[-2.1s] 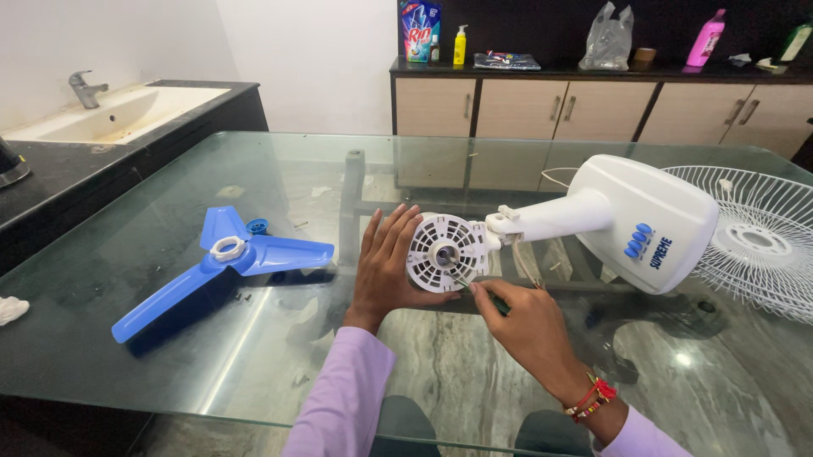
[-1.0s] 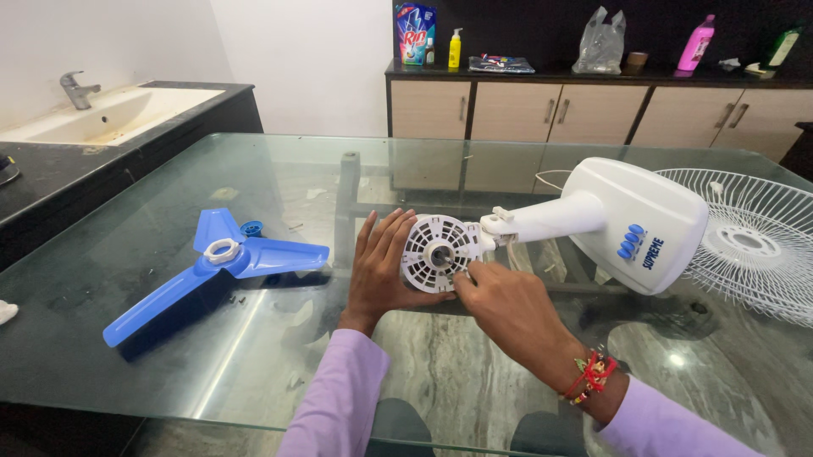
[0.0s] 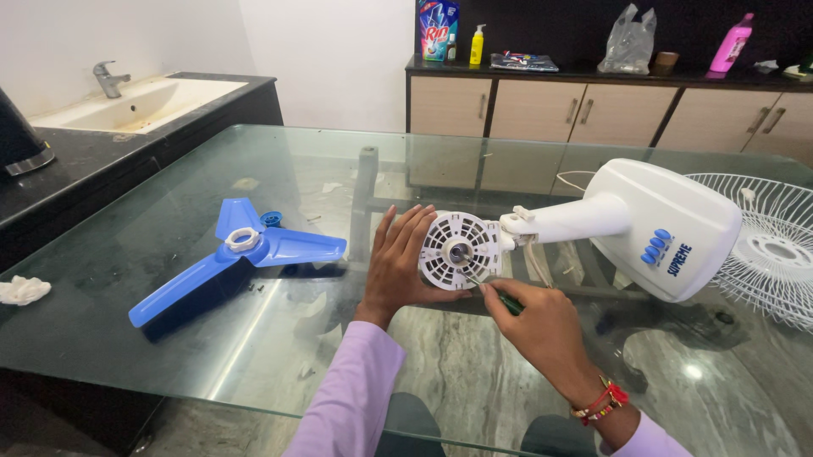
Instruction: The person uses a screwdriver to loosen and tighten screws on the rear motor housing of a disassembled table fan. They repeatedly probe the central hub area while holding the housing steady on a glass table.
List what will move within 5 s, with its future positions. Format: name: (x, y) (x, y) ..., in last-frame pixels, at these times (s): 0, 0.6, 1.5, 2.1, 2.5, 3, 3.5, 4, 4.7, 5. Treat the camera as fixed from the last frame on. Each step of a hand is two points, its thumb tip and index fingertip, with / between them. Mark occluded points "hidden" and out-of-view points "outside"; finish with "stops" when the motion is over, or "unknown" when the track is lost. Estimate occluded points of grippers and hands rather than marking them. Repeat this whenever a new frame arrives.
green-handled screwdriver: (497, 293) (475, 262) (492, 288) (490, 285) (473, 260) (481, 267) (491, 286) stops
right hand: (487, 292)/(490, 287) (493, 292)/(488, 281) (483, 288)/(486, 284) (480, 290)/(487, 285) (492, 291)/(482, 275) (505, 291)/(489, 271) (481, 290)/(486, 285) (479, 287)/(485, 280) (492, 301)/(478, 279) (485, 292)/(491, 282)

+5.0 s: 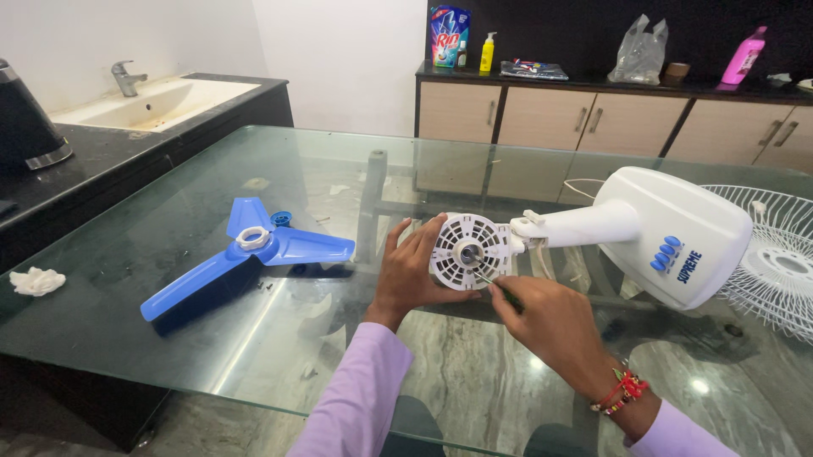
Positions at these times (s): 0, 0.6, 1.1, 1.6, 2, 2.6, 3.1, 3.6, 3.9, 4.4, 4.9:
green-handled screwdriver: (499, 289) (497, 289) (485, 266) (499, 274) (501, 288) (499, 286) (492, 279) (525, 269) (619, 312) (642, 338) (642, 337)
right hand: (494, 295)/(501, 286) (489, 293)/(496, 290) (504, 293)/(494, 273) (501, 292)/(499, 279) (495, 295)/(500, 287) (495, 296)/(506, 291) (496, 297)/(500, 286) (544, 288)/(525, 268) (607, 309)/(614, 302) (633, 338)/(649, 341) (627, 339)/(647, 344)

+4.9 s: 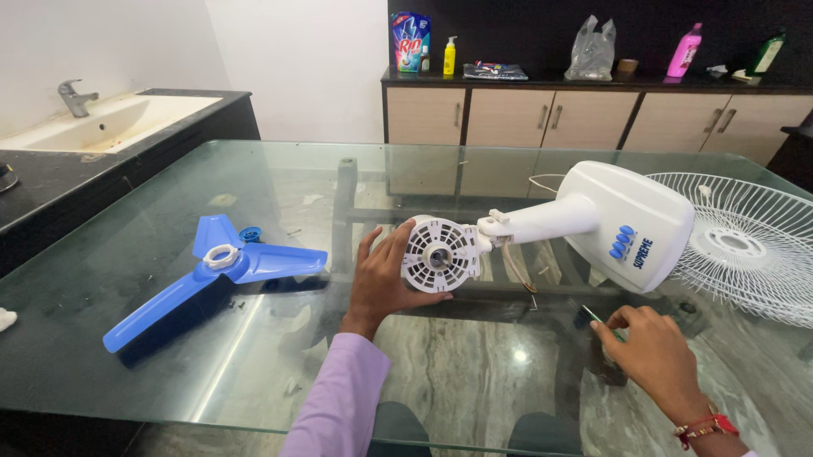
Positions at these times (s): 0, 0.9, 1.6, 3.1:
right hand: (596, 329)/(615, 332) (522, 276)/(534, 246) (442, 283)/(454, 272) (443, 282)/(447, 276)

